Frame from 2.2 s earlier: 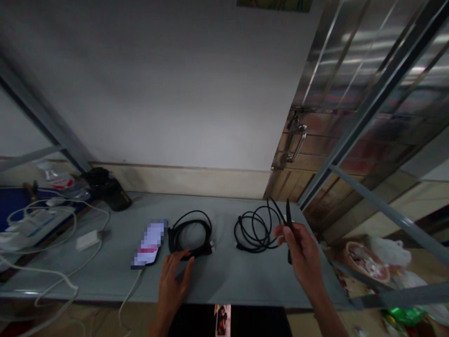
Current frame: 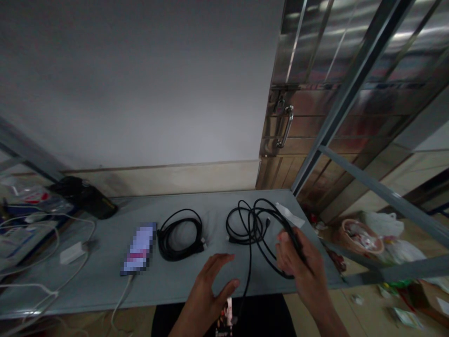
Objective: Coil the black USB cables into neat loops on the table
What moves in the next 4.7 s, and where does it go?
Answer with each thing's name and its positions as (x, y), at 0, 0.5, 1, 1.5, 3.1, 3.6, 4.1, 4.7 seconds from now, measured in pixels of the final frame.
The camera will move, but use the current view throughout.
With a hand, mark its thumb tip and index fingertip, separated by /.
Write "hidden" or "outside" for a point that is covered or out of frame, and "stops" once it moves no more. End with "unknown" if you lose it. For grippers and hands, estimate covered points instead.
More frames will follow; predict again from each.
black USB cable: (277, 239) (278, 235) (299, 236) (309, 239) (361, 223) (366, 233) (371, 243) (293, 266)
left hand: (236, 283)/(237, 260) (263, 310)/(270, 283) (252, 279)/(257, 277) (246, 255)/(241, 234) (206, 224)/(203, 211) (201, 222)/(200, 209) (233, 237)/(229, 226) (241, 295)/(247, 274)
right hand: (280, 237)/(281, 252) (295, 235)/(294, 255) (332, 237)/(317, 247) (364, 258)/(340, 272) (410, 232)/(413, 273) unknown

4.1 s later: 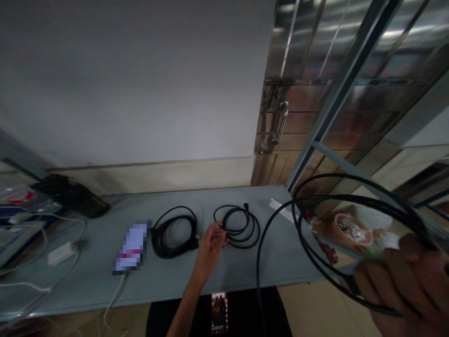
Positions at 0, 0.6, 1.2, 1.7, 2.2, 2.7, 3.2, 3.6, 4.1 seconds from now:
black USB cable: (358, 234) (282, 259) (270, 252) (264, 265) (261, 273) (254, 274) (254, 273) (250, 269) (220, 284)
left hand: (227, 233)/(223, 223) (235, 289)/(240, 269) (214, 292)/(228, 281) (176, 290)/(177, 269) (177, 287)/(179, 269) (173, 288)/(175, 272) (167, 283)/(170, 272) (176, 283)/(182, 272) unknown
right hand: (411, 255)/(399, 265) (316, 259)/(301, 274) (287, 248)/(267, 258) (307, 258)/(292, 258) (312, 262)/(312, 264) (310, 257)/(303, 253) (353, 258)/(342, 251) (333, 265)/(327, 253) (250, 316)/(233, 313)

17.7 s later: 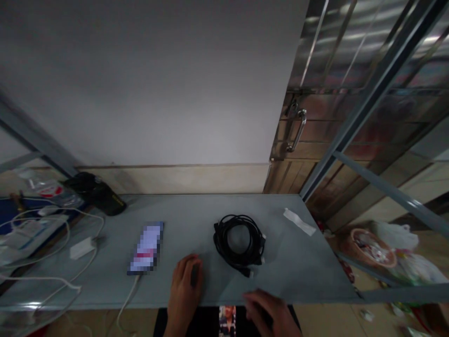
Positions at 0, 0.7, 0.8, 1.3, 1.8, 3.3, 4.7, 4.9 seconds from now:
black USB cable: hidden hidden hidden (277, 226) (286, 235) (251, 294) (212, 277) (208, 275)
thick coil of black cables: (239, 242) (251, 237) (257, 235) (265, 233) stops
left hand: (199, 266)/(201, 262) (204, 266)/(202, 261) (204, 266)/(203, 262) (205, 268)/(203, 263) (208, 279)/(211, 272) (126, 285)/(149, 275) unknown
right hand: (249, 299)/(241, 289) (240, 258)/(245, 247) (247, 254)/(252, 244) (272, 229)/(266, 231) (285, 245)/(274, 258) unknown

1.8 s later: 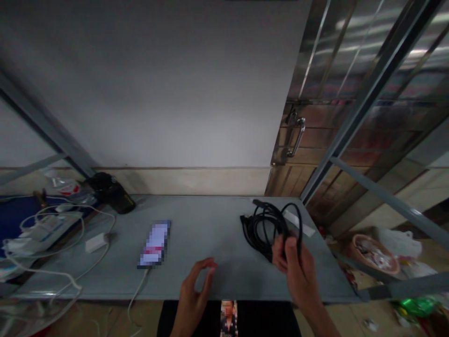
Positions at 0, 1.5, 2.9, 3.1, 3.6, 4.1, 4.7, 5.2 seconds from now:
black USB cable: (284, 229) (253, 286) (215, 273) (213, 269) (211, 245) (209, 244) (205, 237) (205, 237)
left hand: (213, 271)/(216, 265) (143, 270)/(160, 265) unknown

